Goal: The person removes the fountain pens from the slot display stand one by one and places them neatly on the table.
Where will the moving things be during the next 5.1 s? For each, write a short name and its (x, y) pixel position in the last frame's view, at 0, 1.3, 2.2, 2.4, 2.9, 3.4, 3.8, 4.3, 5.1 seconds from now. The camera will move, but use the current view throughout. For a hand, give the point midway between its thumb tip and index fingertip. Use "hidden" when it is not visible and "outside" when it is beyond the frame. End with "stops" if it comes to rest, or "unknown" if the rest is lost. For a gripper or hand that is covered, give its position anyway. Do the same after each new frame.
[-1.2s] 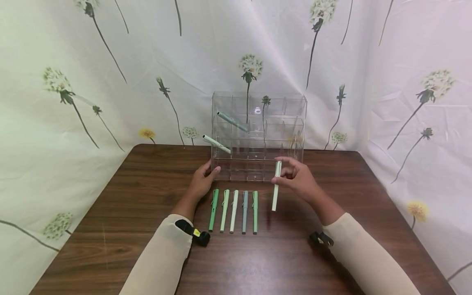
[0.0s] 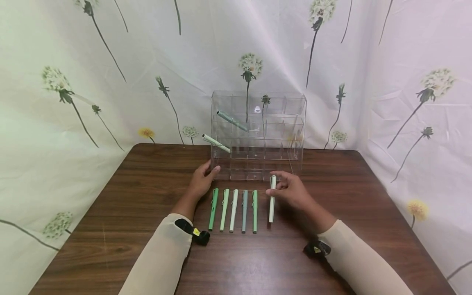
pale mint fountain pen: (272, 199) (269, 209) (268, 212) (268, 212) (269, 212) (271, 211) (270, 215) stops
right hand: (259, 183) (254, 195) (251, 197) (251, 198) (251, 197) (252, 195) (255, 193) (258, 186) (245, 178)

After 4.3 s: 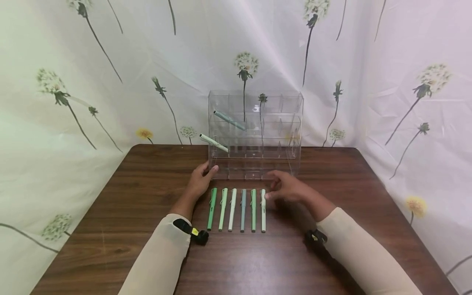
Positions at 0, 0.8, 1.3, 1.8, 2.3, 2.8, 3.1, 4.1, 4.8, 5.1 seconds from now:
pale mint fountain pen: (214, 143) (214, 143) (214, 143) (214, 143) (214, 143) (213, 142) (214, 142) (212, 140) (216, 129) (219, 135)
right hand: (256, 185) (243, 177) (231, 160) (216, 145) (208, 140) (204, 142) (203, 142) (201, 141) (202, 127) (208, 133)

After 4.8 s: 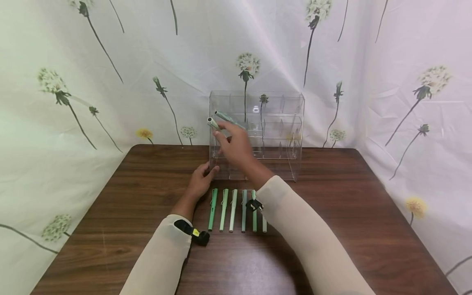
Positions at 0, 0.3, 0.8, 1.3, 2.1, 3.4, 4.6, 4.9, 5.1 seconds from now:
pale mint fountain pen: (218, 129) (221, 135) (228, 155) (241, 162) (262, 180) (280, 196) (278, 209) stops
right hand: (204, 128) (209, 133) (217, 156) (229, 163) (250, 163) (269, 182) (266, 196) stops

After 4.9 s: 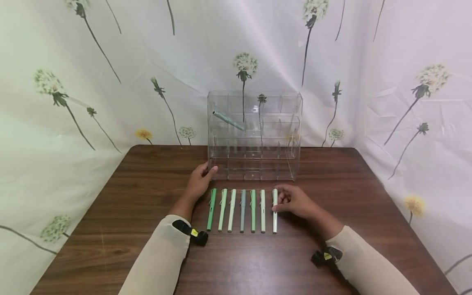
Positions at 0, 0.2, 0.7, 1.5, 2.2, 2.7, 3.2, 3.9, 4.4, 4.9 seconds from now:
right hand: (264, 198) (263, 198) (263, 198) (263, 197) (265, 190) (267, 179) (257, 171) (239, 142) (227, 125) (223, 119)

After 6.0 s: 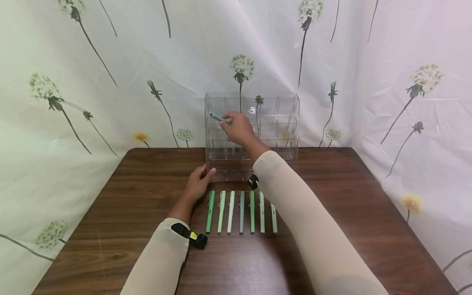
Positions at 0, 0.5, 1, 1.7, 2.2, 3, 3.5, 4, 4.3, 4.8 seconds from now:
gray-teal fountain pen: (226, 121) (226, 118) (228, 113) (247, 110) (257, 129) (269, 156) (275, 166) (281, 174) (286, 182) (289, 197)
right hand: (211, 121) (212, 119) (215, 110) (234, 109) (245, 128) (258, 138) (263, 149) (268, 157) (273, 166) (273, 182)

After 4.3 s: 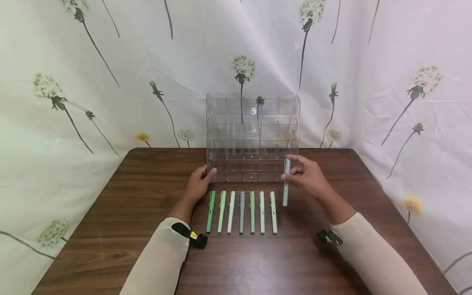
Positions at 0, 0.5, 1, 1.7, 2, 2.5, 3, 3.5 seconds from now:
gray-teal fountain pen: (286, 182) (289, 197) (291, 207) (288, 210) (286, 211) stops
right hand: (273, 166) (274, 183) (274, 193) (273, 197) (272, 197) stops

